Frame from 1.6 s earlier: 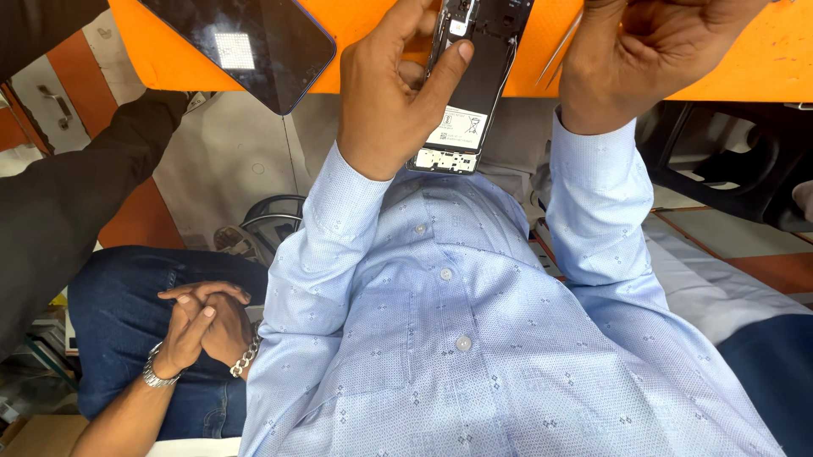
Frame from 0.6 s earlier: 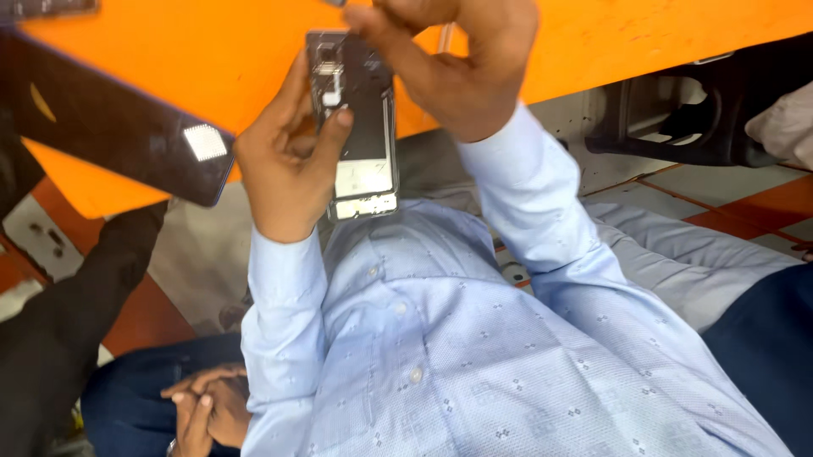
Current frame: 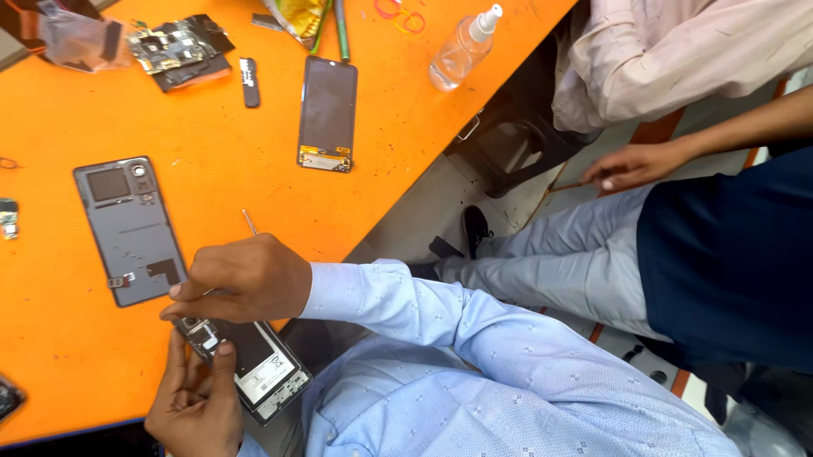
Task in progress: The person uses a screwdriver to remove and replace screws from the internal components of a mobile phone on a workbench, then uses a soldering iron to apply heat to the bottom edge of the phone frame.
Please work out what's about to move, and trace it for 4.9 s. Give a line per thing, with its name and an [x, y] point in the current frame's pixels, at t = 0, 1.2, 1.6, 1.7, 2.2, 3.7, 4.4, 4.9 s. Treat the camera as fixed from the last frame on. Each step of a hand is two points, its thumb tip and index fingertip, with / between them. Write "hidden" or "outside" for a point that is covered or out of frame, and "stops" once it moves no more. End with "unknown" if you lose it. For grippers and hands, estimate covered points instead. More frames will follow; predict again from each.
opened phone with exposed battery: [244, 355] [233, 339] [229, 338] [227, 341] [221, 337] [229, 330] stops
dark grey precision screwdriver: [203, 292] [198, 237] [216, 251] [222, 257] [245, 275] hidden hidden hidden
left hand: [229, 351]/[180, 327] [217, 338]/[168, 318] [219, 338]/[168, 319] [218, 338]/[166, 320] [213, 336]/[199, 326] [211, 328]/[170, 315] [216, 328]/[184, 312] [213, 328]/[177, 311]
right hand: [177, 316]/[185, 293] [185, 239]/[199, 213] [158, 207]/[172, 194] [165, 203]/[180, 194] [242, 266]/[260, 236] [239, 247]/[257, 231] unknown

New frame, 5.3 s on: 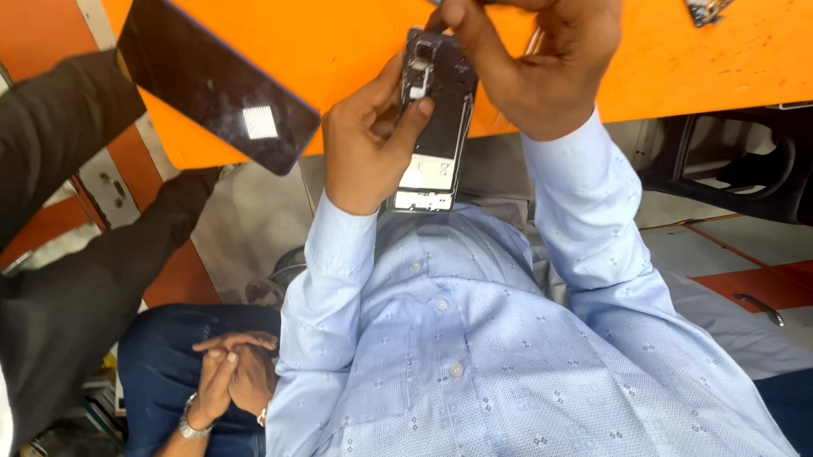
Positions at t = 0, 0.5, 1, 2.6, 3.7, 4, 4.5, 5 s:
dark grey precision screwdriver: [440, 15] [462, 17] [465, 19] hidden [517, 94] [531, 72] [535, 54] hidden
left hand: [426, 103]/[409, 48] [420, 105]/[402, 51] [426, 101]/[405, 50] [439, 102]/[429, 82] [440, 116]/[430, 108] [437, 109]/[401, 52] [434, 105]/[420, 55] [436, 108]/[405, 53]
right hand: outside/[484, 2] [456, 7]/[492, 13] [459, 14]/[511, 15] outside [505, 90]/[580, 76] [514, 76]/[592, 62] [516, 50]/[582, 38] [530, 30]/[591, 17]

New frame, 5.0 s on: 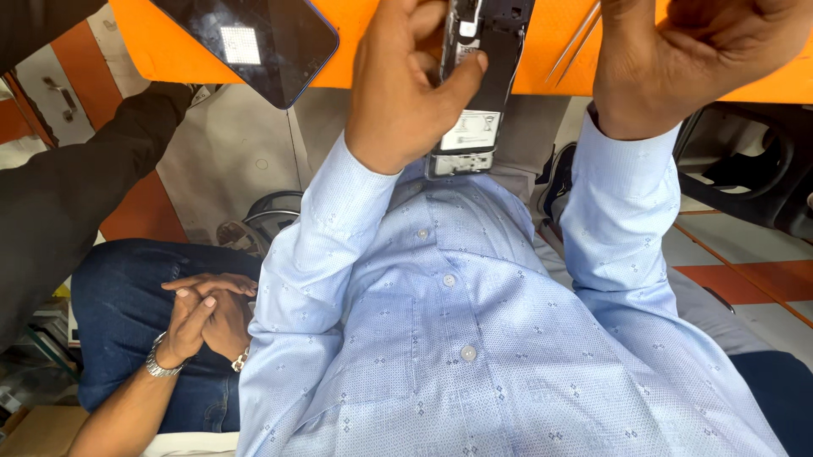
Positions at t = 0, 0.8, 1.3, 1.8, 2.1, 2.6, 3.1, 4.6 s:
opened phone with exposed battery: [480, 71] [486, 69] [486, 56] [481, 65] [479, 64] [478, 64] [479, 54] [484, 53]
dark grey precision screwdriver: hidden hidden outside outside outside hidden hidden [610, 26]
right hand: outside outside outside outside outside outside outside [595, 18]/outside

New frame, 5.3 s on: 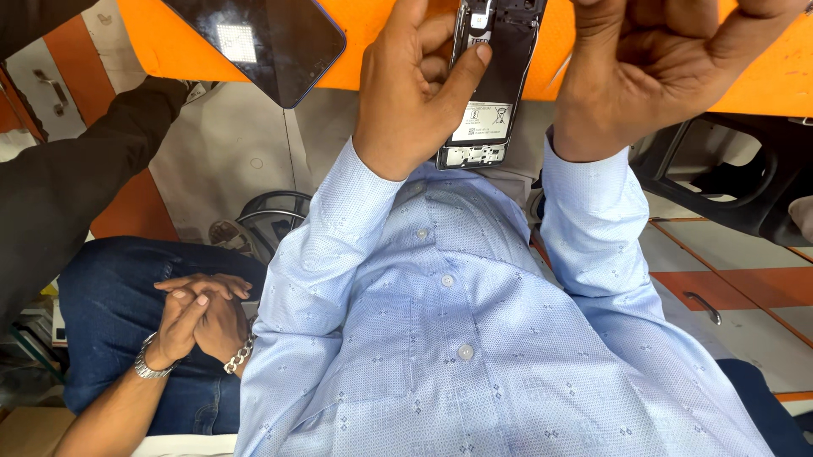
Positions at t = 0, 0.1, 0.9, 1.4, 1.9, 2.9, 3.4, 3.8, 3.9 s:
opened phone with exposed battery: [493, 69] [493, 69] [487, 68] [484, 69] [484, 70] [489, 80] [484, 66] [470, 85] [454, 95]
left hand: [482, 45]/outside [484, 46]/outside [486, 36]/[488, 24] [484, 43]/[485, 29] [491, 54]/[466, 21] [477, 40]/[444, 62] [472, 44]/outside [454, 55]/outside [448, 57]/outside
right hand: outside outside [609, 10]/outside [589, 29]/[712, 16] [579, 31]/[695, 4] [569, 7]/[636, 37] outside outside outside

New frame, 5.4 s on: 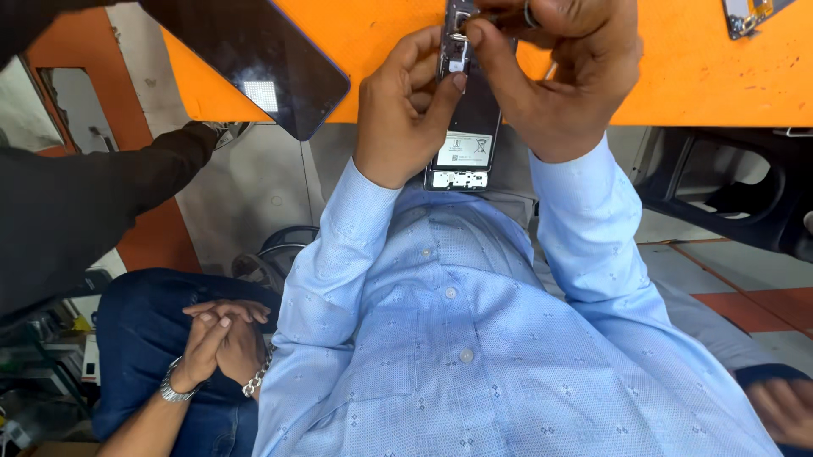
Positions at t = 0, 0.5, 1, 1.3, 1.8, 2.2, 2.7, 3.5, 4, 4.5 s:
dark grey precision screwdriver: [508, 18] [542, 30] [572, 41] [593, 48] [582, 69] [636, 44] hidden hidden hidden hidden
left hand: [457, 75]/[447, 26] [473, 68]/[450, 6] [482, 73]/[467, 15] [487, 70]/[477, 34] [482, 70]/[478, 66] [499, 60]/outside [488, 50]/[463, 33] [493, 47]/[464, 33] [502, 36]/[447, 35] [497, 39]/[446, 34]

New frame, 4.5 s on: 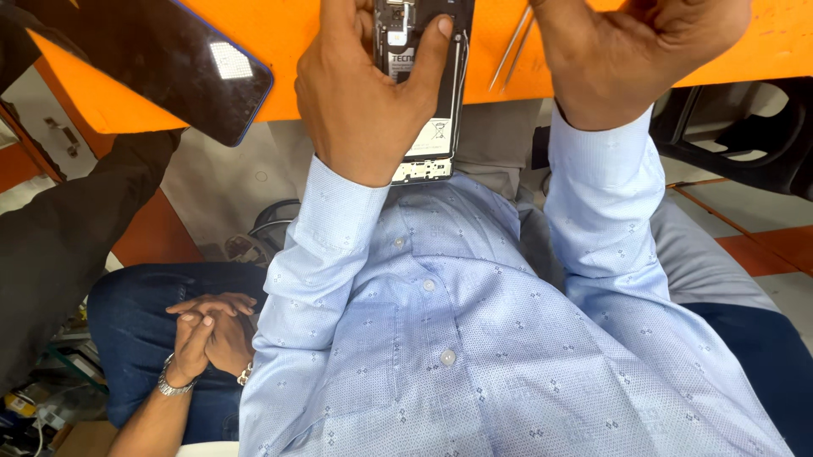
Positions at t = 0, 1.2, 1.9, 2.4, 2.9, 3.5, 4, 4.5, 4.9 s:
opened phone with exposed battery: [424, 79] [421, 77] [418, 68] [416, 62] [422, 64] [429, 65] [423, 68] stops
dark grey precision screwdriver: hidden hidden hidden outside [536, 22] outside [565, 17] [560, 22] hidden
left hand: [440, 18]/[380, 17] [431, 17]/[383, 9] [434, 43]/outside [423, 55]/[409, 16] [421, 32]/[414, 23] [440, 49]/outside [440, 7]/[381, 12] [436, 1]/[388, 15] [434, 3]/[385, 21]
right hand: outside/[602, 23] outside unknown

